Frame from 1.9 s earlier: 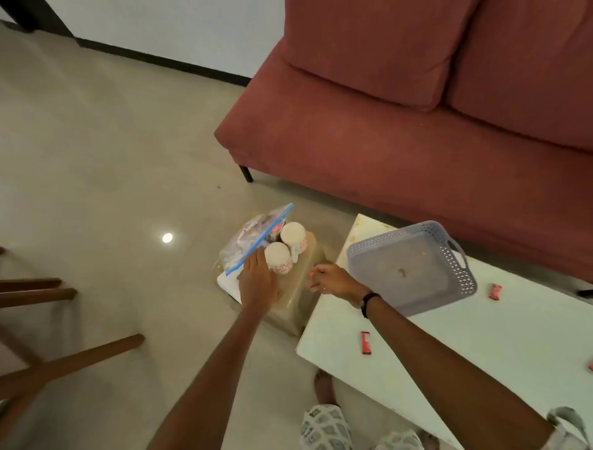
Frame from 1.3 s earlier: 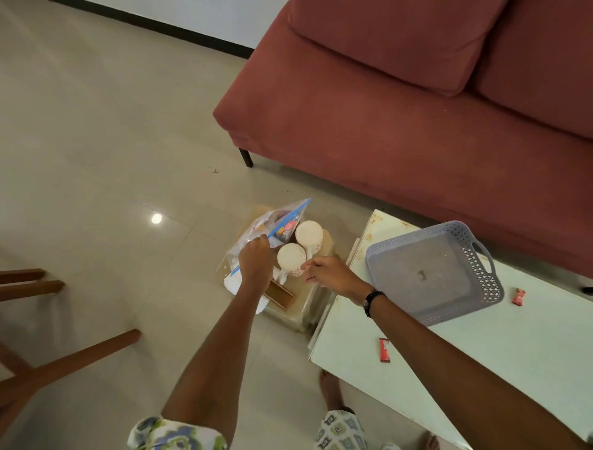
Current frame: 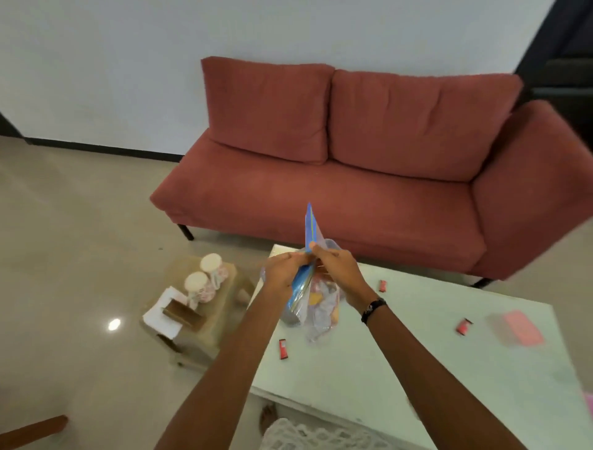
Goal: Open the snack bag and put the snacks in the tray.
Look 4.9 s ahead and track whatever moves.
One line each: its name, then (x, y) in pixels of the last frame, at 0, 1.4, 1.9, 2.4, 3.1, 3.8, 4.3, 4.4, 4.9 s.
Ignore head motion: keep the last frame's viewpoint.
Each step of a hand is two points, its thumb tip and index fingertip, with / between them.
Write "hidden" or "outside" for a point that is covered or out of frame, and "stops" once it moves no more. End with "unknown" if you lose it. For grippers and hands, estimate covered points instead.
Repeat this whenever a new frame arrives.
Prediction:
clear zip bag with blue seal: (311, 288) (367, 316) (377, 358) (382, 381) (390, 356) (383, 390) (385, 361) (389, 367) (383, 381)
left hand: (317, 255)/(315, 262) (369, 284)/(366, 290) (369, 322)/(377, 334) (380, 358)/(388, 380) (379, 352)/(391, 374) (376, 353)/(378, 367) (376, 347)/(371, 364) (378, 345)/(373, 361) (378, 336)/(371, 338)
right hand: (312, 245)/(308, 261) (374, 299)/(375, 297) (375, 338)/(377, 346) (383, 360)/(380, 377) (394, 361)/(394, 379) (376, 366)/(387, 385) (402, 341)/(427, 364) (392, 343)/(409, 357) (386, 338)/(387, 341)

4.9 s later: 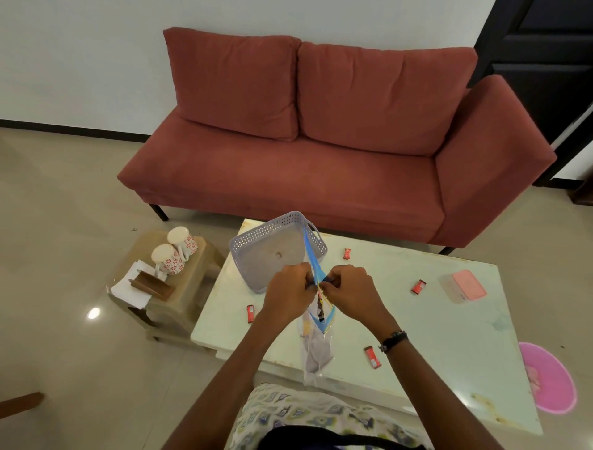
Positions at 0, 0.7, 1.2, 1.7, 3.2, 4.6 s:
clear zip bag with blue seal: (318, 315) (318, 309) (324, 305) (316, 312) (274, 223) (265, 224)
salted peanuts packet: hidden (316, 307) (315, 289) (309, 300) (301, 154) (298, 224)
left hand: (317, 279)/(310, 282) (314, 274)/(310, 270) (300, 265)/(298, 272) (296, 268)/(293, 274) (238, 204)/(240, 205) (248, 223)/(247, 223)
right hand: (324, 281)/(327, 285) (320, 281)/(323, 285) (345, 261)/(348, 264) (322, 294)/(317, 292) (317, 143)/(326, 144) (298, 206)/(300, 200)

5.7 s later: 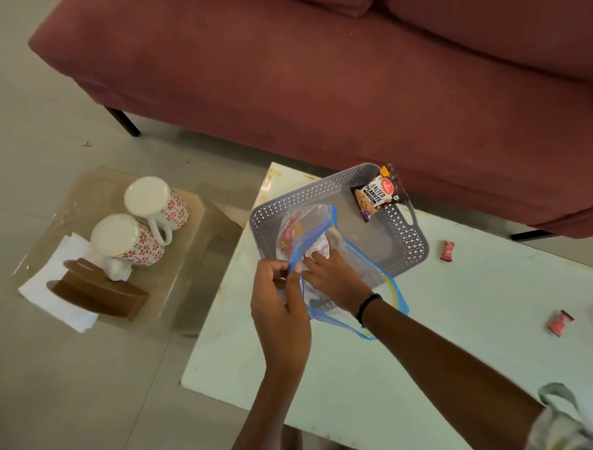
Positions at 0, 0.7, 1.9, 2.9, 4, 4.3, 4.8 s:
clear zip bag with blue seal: (326, 269) (327, 275) (369, 258) (345, 259) (339, 248) (328, 255) (344, 254)
red and yellow snack packet: (315, 247) (323, 269) (404, 224) (425, 238) stops
red and yellow snack packet: (291, 236) (305, 254) (345, 255) (302, 247) (377, 251) (509, 209) (385, 220)
left hand: (295, 263)/(293, 268) (292, 257)/(290, 266) (327, 235)/(322, 241) (301, 249)/(301, 258) (297, 234)/(292, 241) (288, 233)/(284, 238) (304, 232)/(300, 238)
right hand: (332, 282)/(324, 280) (343, 271)/(332, 274) (424, 220)/(425, 222) (299, 256)/(303, 274) (410, 246)/(399, 253) (546, 169)/(546, 171) (400, 208)/(387, 206)

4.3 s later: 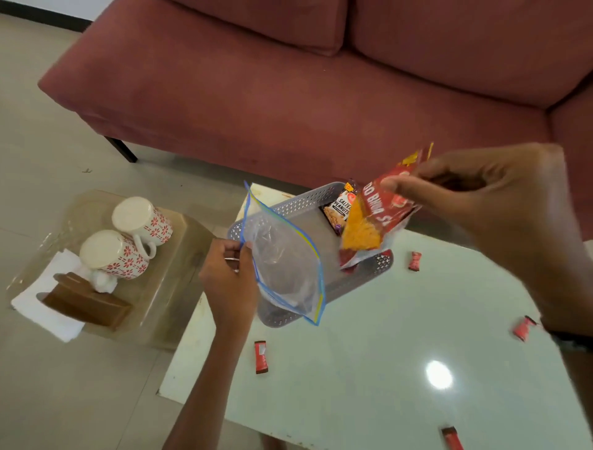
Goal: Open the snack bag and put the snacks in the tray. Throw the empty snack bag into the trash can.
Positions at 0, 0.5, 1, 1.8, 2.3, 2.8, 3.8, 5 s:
clear zip bag with blue seal: (283, 260) (297, 256) (300, 251) (394, 288) hidden hidden hidden outside
red and yellow snack packet: (380, 210) (346, 232) (341, 236) stops
left hand: (247, 241)/(243, 245) (260, 240)/(256, 245) (268, 242)/(263, 247) (306, 251)/(301, 263) unknown
right hand: (390, 180)/(396, 181) (357, 221)/(347, 219) (362, 227)/(352, 224) (436, 304)/(435, 281) unknown

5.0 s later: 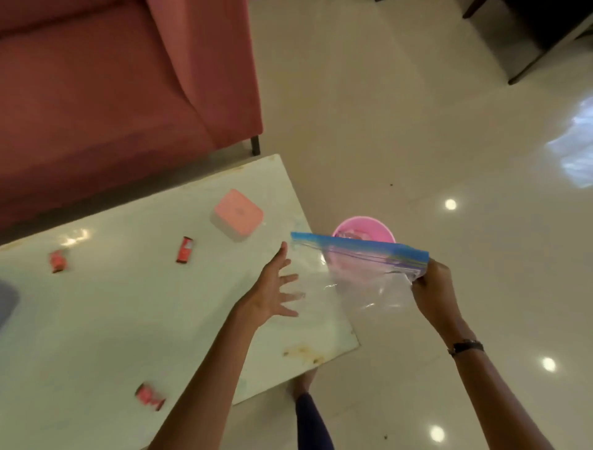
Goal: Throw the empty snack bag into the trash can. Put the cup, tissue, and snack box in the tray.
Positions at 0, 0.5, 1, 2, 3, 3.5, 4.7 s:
clear zip bag with blue seal: (366, 269) (364, 237) (352, 242) (250, 303) hidden hidden hidden
left hand: (285, 243)/(295, 258) (366, 253)/(364, 238) (363, 259)/(359, 251) (100, 343)/(103, 331) outside outside outside
right hand: (422, 282)/(401, 264) (376, 272)/(362, 250) (356, 272)/(347, 261) (156, 326)/(130, 323) outside outside outside

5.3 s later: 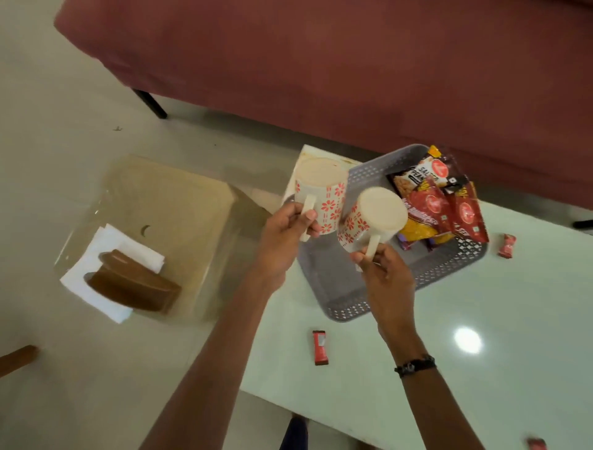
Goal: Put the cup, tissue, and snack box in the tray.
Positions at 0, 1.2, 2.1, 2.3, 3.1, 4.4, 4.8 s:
white mug with red flowers: (321, 193) (367, 205) stops
white mug with red flowers: (372, 219) (385, 248) stops
brown wooden tissue holder: (132, 283) (132, 283) (132, 283) (118, 284) (151, 276) (315, 259) (305, 264)
left hand: (311, 212)/(316, 214) (336, 218)/(342, 216) (135, 313)/(122, 294) (107, 311)/(76, 306) (158, 300)/(137, 273) (317, 282)/(308, 253) (180, 289)/(167, 265)
right hand: (356, 251)/(359, 255) (347, 262)/(351, 259) (165, 272)/(160, 262) (112, 289)/(126, 266) (167, 285)/(164, 273) (333, 259)/(343, 243) (209, 254)/(206, 243)

